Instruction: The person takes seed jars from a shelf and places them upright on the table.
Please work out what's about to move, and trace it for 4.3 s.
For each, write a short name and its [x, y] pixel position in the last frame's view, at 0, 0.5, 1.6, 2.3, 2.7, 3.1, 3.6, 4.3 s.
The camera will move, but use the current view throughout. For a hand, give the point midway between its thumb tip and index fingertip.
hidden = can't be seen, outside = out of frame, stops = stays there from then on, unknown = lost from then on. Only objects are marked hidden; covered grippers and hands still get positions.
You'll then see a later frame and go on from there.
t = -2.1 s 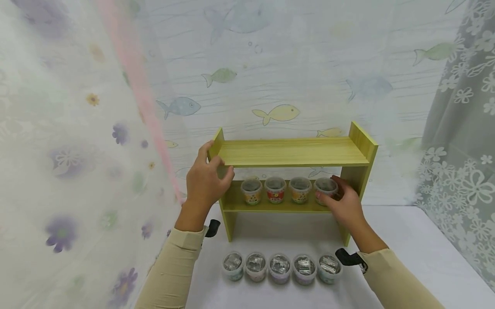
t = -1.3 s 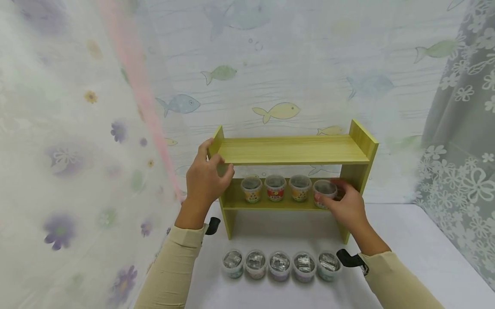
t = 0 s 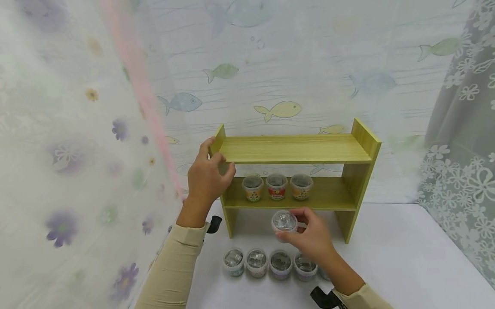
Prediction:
clear seed jar with pinkish label: [284, 224] [260, 246] [230, 284] stops
right hand: [280, 223] [256, 245] [225, 285] [226, 286] [225, 286] [233, 272] [259, 236] [297, 196]

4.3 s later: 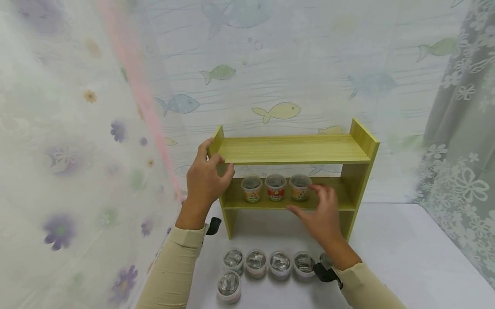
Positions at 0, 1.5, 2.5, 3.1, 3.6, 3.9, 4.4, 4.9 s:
left hand: [225, 164] [225, 164] [230, 152] [230, 165] stops
right hand: [295, 197] [296, 183] [295, 182] [296, 182] [297, 182] [297, 182] [299, 183] [296, 190]

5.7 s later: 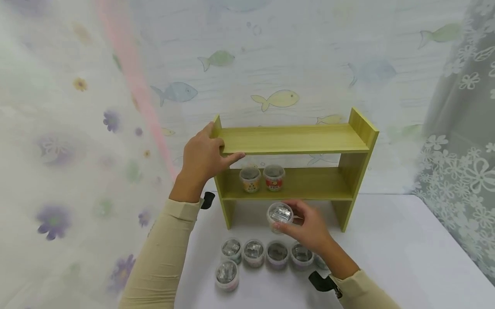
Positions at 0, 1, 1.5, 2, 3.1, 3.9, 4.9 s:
clear seed jar with orange label: [280, 216] [261, 263] [255, 276] [253, 282] [255, 285] stops
right hand: [276, 214] [256, 260] [251, 275] [249, 282] [252, 286] [256, 268] [272, 197]

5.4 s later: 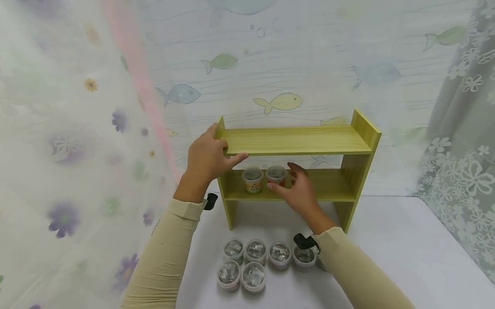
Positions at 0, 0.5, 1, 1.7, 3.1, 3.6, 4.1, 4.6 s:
clear seed jar with red label: [276, 179] [277, 178] [276, 179] [277, 179] [280, 185] [282, 191] [285, 199] [286, 213]
right hand: [276, 173] [276, 171] [272, 175] [273, 177] [276, 184] [279, 190] [281, 199] [282, 214]

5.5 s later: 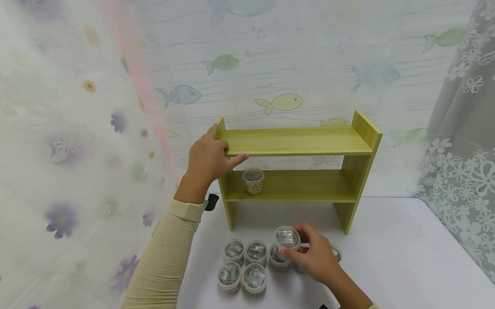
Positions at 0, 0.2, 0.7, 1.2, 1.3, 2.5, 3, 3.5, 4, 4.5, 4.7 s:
clear seed jar with red label: [287, 240] [287, 249] [286, 264] [285, 277] [284, 279] [283, 281] stops
right hand: [282, 241] [282, 248] [282, 264] [281, 276] [280, 279] [282, 277] [276, 256] [272, 219] [265, 188] [253, 173] [249, 173]

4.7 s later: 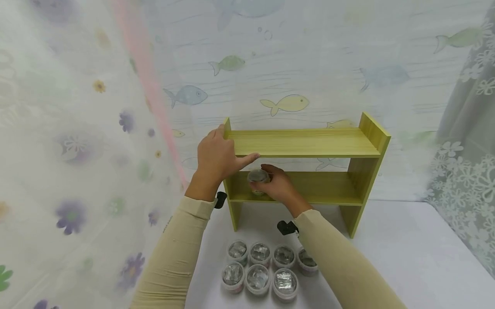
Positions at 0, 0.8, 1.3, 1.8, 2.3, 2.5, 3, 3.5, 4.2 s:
clear seed jar with yellow-orange label: [258, 181] [262, 184] [268, 187] [275, 193] [283, 199] [288, 204] [300, 223] [314, 251] [314, 279]
right hand: [253, 173] [257, 179] [263, 182] [268, 188] [277, 194] [281, 199] [292, 218] [305, 246] [307, 276]

